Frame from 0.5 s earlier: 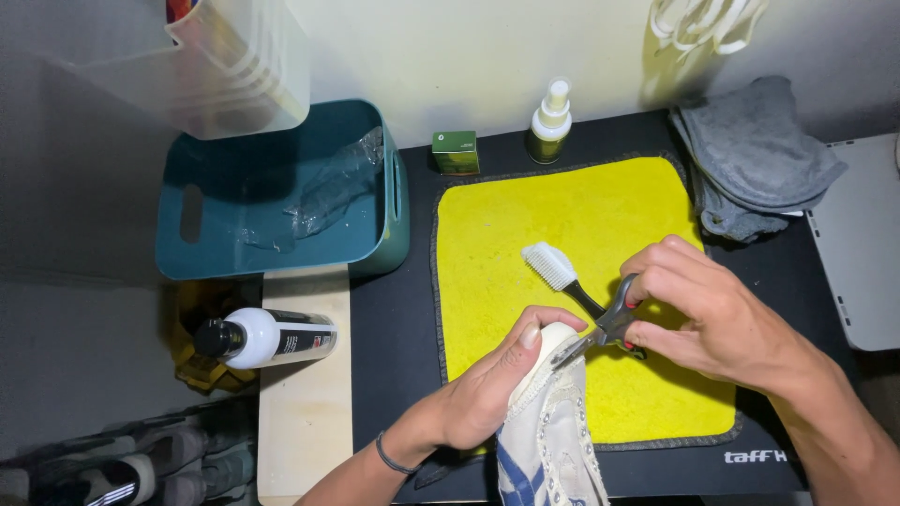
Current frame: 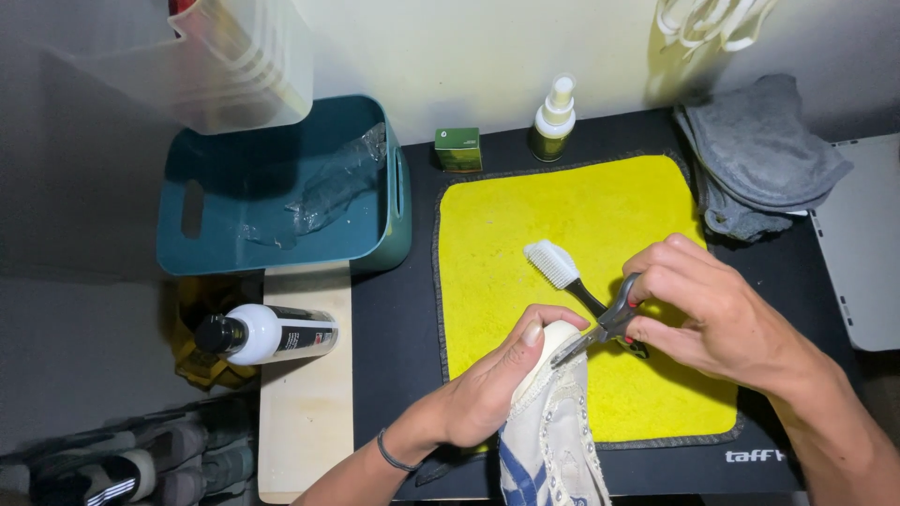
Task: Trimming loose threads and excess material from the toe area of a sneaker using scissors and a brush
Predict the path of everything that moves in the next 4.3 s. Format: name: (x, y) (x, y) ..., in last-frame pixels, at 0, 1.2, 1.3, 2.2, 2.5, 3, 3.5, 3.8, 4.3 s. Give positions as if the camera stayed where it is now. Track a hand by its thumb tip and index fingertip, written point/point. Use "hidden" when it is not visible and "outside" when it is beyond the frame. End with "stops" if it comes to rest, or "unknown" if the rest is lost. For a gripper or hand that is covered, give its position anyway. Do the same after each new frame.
white sneaker with blue stripes: (550, 429) (551, 433) (552, 433) (543, 427) (539, 424) (522, 419) (517, 403) (516, 411) (511, 411)
scissors with black and red handles: (610, 323) (605, 331) (605, 331) (611, 314) (630, 315) (646, 292) (647, 292) (624, 290) (661, 283)
left hand: (542, 337)/(586, 334) (547, 340)/(586, 338) (547, 340)/(587, 340) (537, 330)/(579, 327) (529, 320)/(574, 323) (506, 300)/(553, 313) (494, 281)/(507, 276) (530, 283)/(531, 261) (520, 249)/(521, 255)
right hand: (620, 327)/(646, 312) (614, 338)/(641, 325) (616, 338)/(642, 325) (630, 338)/(652, 301) (649, 321)/(675, 305) (669, 331)/(702, 290) (666, 336)/(697, 288) (656, 330)/(674, 278) (686, 334)/(720, 279)

